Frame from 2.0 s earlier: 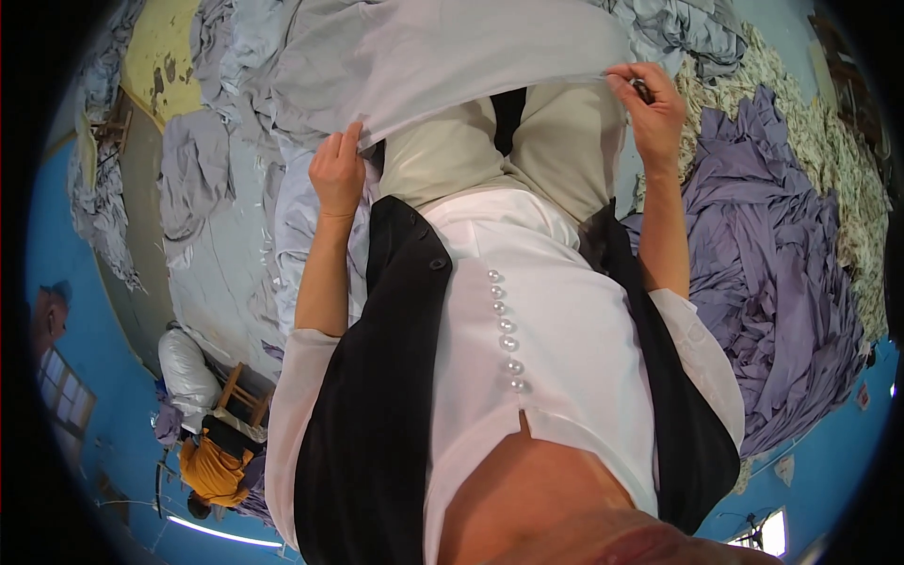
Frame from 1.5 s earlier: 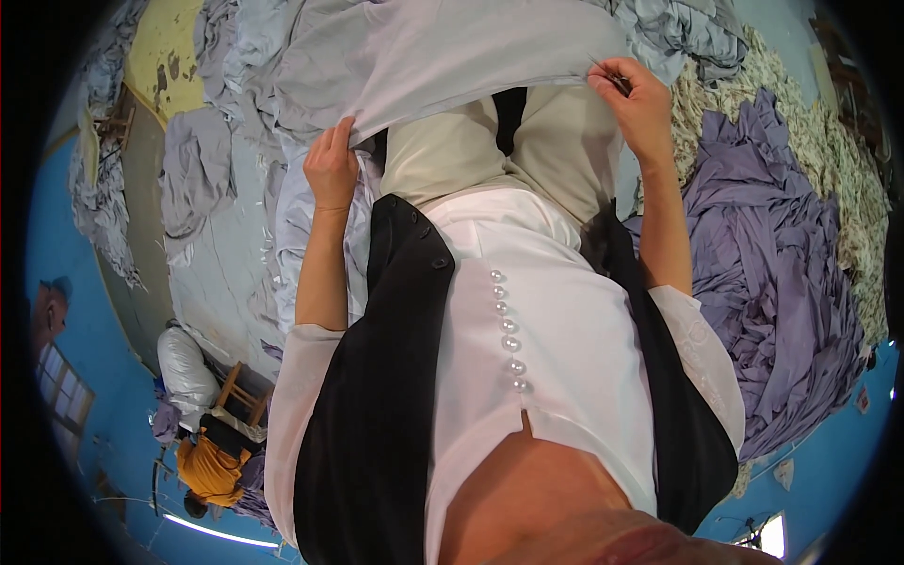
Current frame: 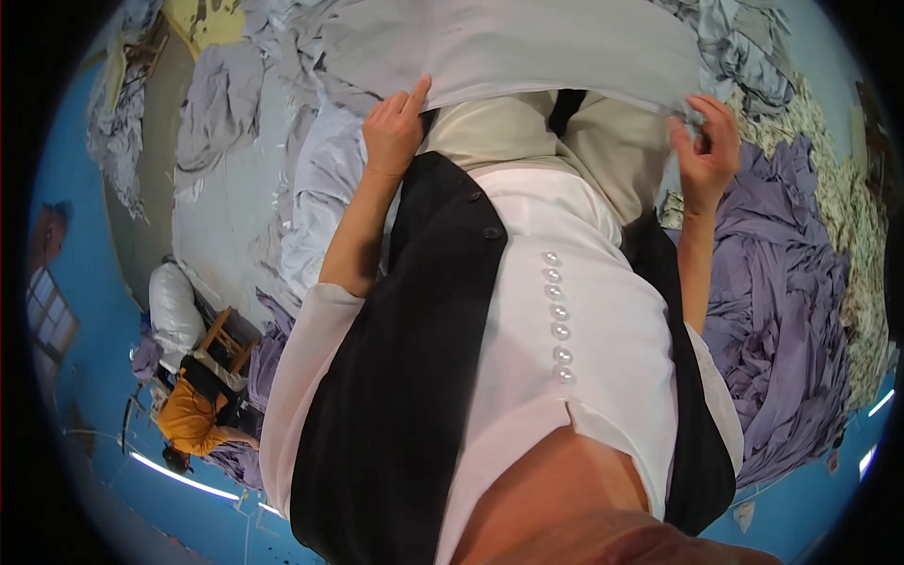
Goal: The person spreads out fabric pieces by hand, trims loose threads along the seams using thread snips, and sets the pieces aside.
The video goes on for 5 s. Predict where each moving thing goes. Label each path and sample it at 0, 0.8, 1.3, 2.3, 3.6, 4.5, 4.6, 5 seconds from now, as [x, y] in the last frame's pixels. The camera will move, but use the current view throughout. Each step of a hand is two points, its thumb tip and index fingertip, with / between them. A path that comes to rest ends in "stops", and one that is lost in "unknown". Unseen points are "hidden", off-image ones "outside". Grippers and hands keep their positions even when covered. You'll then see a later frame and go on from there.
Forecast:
black thread snips: [696, 133] [701, 75] [572, 77] [653, 55] [763, 115] [759, 111] [766, 111] [737, 83]
grey fabric piece with pale blue lining: [508, 49] [503, 37] [506, 31] [494, 29] [524, 51] [553, 32] [558, 30] [543, 36]
left hand: [410, 108]/[428, 79] [464, 72]/[460, 68] [518, 75]/[521, 76] [491, 78]/[490, 79] [423, 126]/[426, 120] [520, 90]/[520, 75] [503, 71]/[499, 70] [447, 52]/[443, 59]
right hand: [692, 113]/[697, 104] [687, 70]/[684, 72] [549, 76]/[555, 62] [633, 58]/[633, 52] [753, 103]/[754, 100] [749, 102]/[748, 99] [754, 106]/[753, 101] [723, 85]/[720, 84]

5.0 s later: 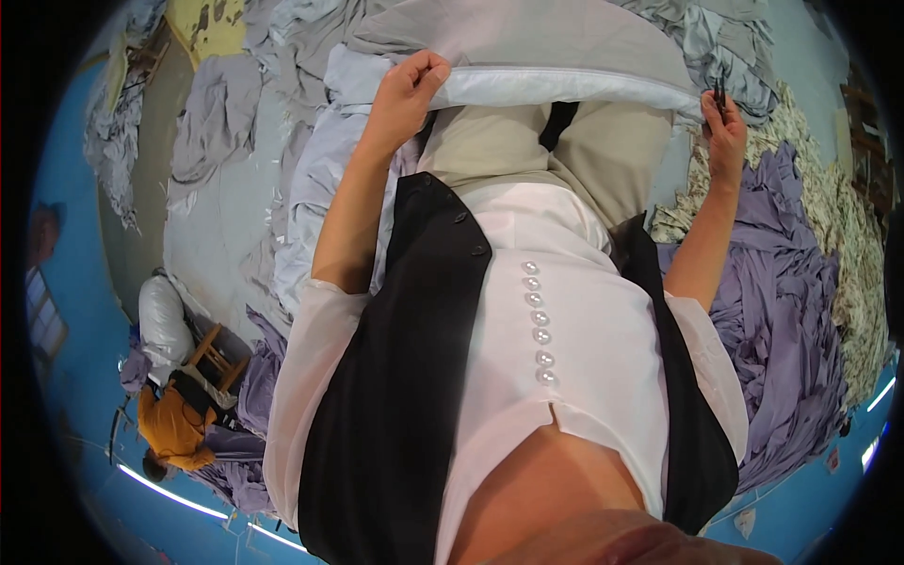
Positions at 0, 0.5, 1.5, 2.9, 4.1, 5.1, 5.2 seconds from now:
black thread snips: [720, 93] [673, 104] [706, 106] [278, 178] [741, 66] [762, 63] [763, 79]
grey fabric piece with pale blue lining: [537, 54] [477, 42] [479, 41] [246, 391] [383, 171] [352, 232] [351, 228]
left hand: [446, 68]/[441, 75] [260, 51]/[263, 50] [207, 119]/[203, 125] outside [385, 113]/[354, 95] [359, 338]/[355, 341] [369, 321]/[365, 322]
right hand: [707, 97]/[705, 96] [655, 105]/[656, 97] [694, 107]/[690, 103] [280, 228]/[289, 217] [722, 53]/[711, 46] [747, 53]/[738, 46] [751, 71]/[743, 64]

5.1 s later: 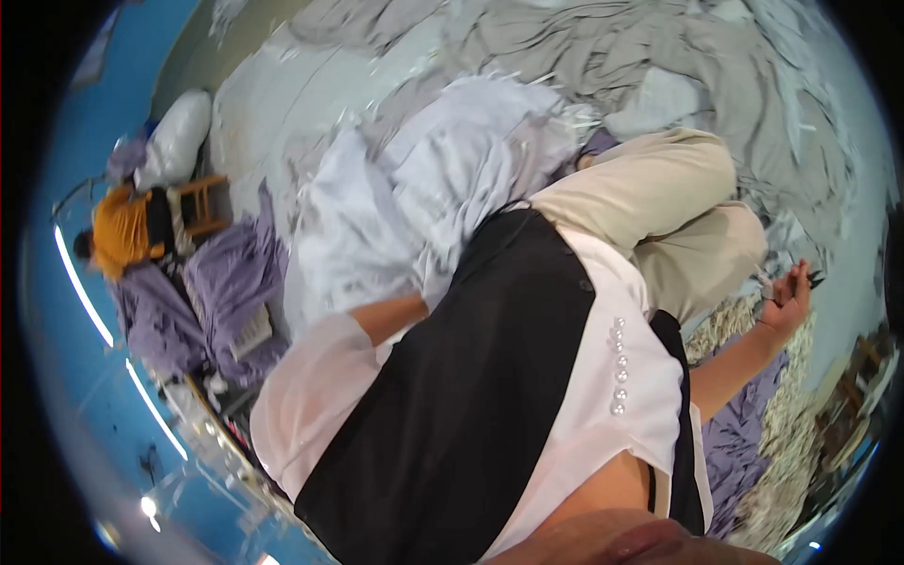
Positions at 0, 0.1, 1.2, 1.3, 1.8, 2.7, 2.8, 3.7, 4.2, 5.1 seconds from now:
black thread snips: [811, 281] [804, 292] [778, 181] [773, 165] [798, 353] [786, 318] [610, 209] [718, 283] [752, 312] [732, 188]
grey fabric piece with pale blue lining: [417, 191] [418, 187] [468, 142] stops
grey fabric piece with pale blue lining: hidden hidden [729, 106] [731, 100] [782, 159] [671, 81] [683, 128] [751, 201] [757, 205] [667, 177]
left hand: [365, 282]/[357, 281] [384, 274]/[378, 272] [542, 125]/[539, 137] [567, 109]/[562, 118] [796, 133]/[793, 142] outside [533, 2]/outside [707, 179]/[723, 177] [651, 70]/[654, 61] [669, 109]/[658, 111]
right hand: [806, 268]/[803, 260] [800, 281]/[797, 274] [778, 176]/[779, 184] [773, 167]/[776, 175] [798, 339]/[804, 341] [757, 338]/[765, 298] [599, 254]/[588, 226] [814, 418]/[819, 409] [719, 305]/[714, 283] [734, 203]/[736, 193]

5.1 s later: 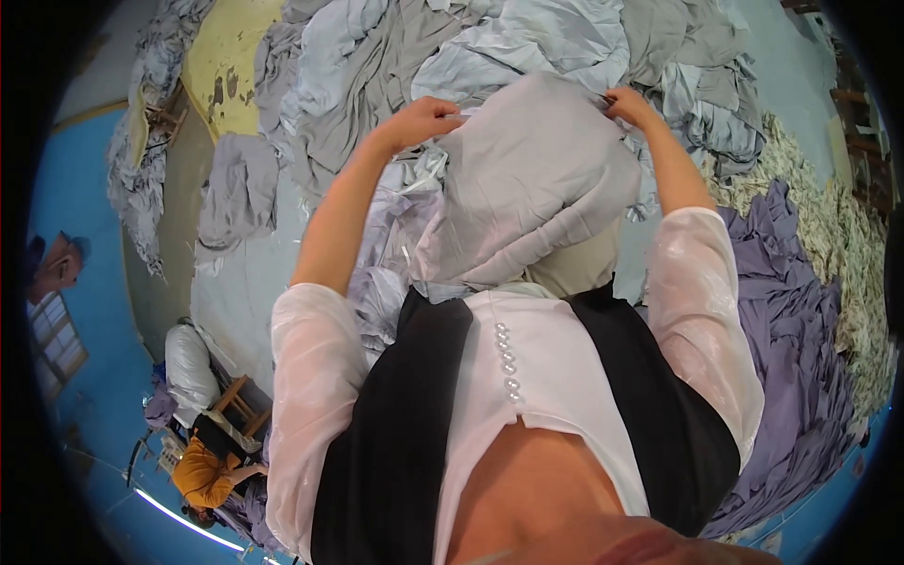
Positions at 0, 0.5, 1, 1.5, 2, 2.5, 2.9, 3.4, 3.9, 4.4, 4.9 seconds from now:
black thread snips: [607, 99] [649, 134] [690, 176] [727, 223] [597, 231] [671, 141] [700, 161] [698, 188] [496, 219] [471, 229] [733, 306]
grey fabric piece with pale blue lining: [530, 155] [631, 110] [703, 84] [538, 172] [530, 187] [523, 156] [533, 163] [536, 170] [532, 170] [545, 177] [559, 194]

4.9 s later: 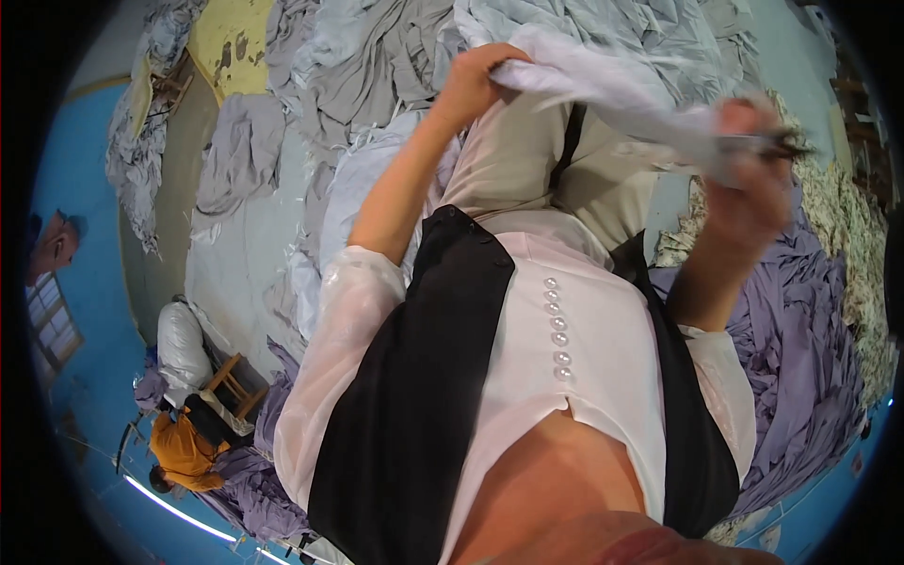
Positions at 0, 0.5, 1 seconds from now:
black thread snips: [774, 144] [716, 118] [636, 112]
grey fabric piece with pale blue lining: [600, 78] [569, 108] [566, 115]
left hand: [510, 81]/[512, 64] [492, 144]/[485, 150] [490, 140]/[488, 138]
right hand: [730, 137]/[722, 104] [696, 118]/[699, 115] [636, 110]/[639, 105]

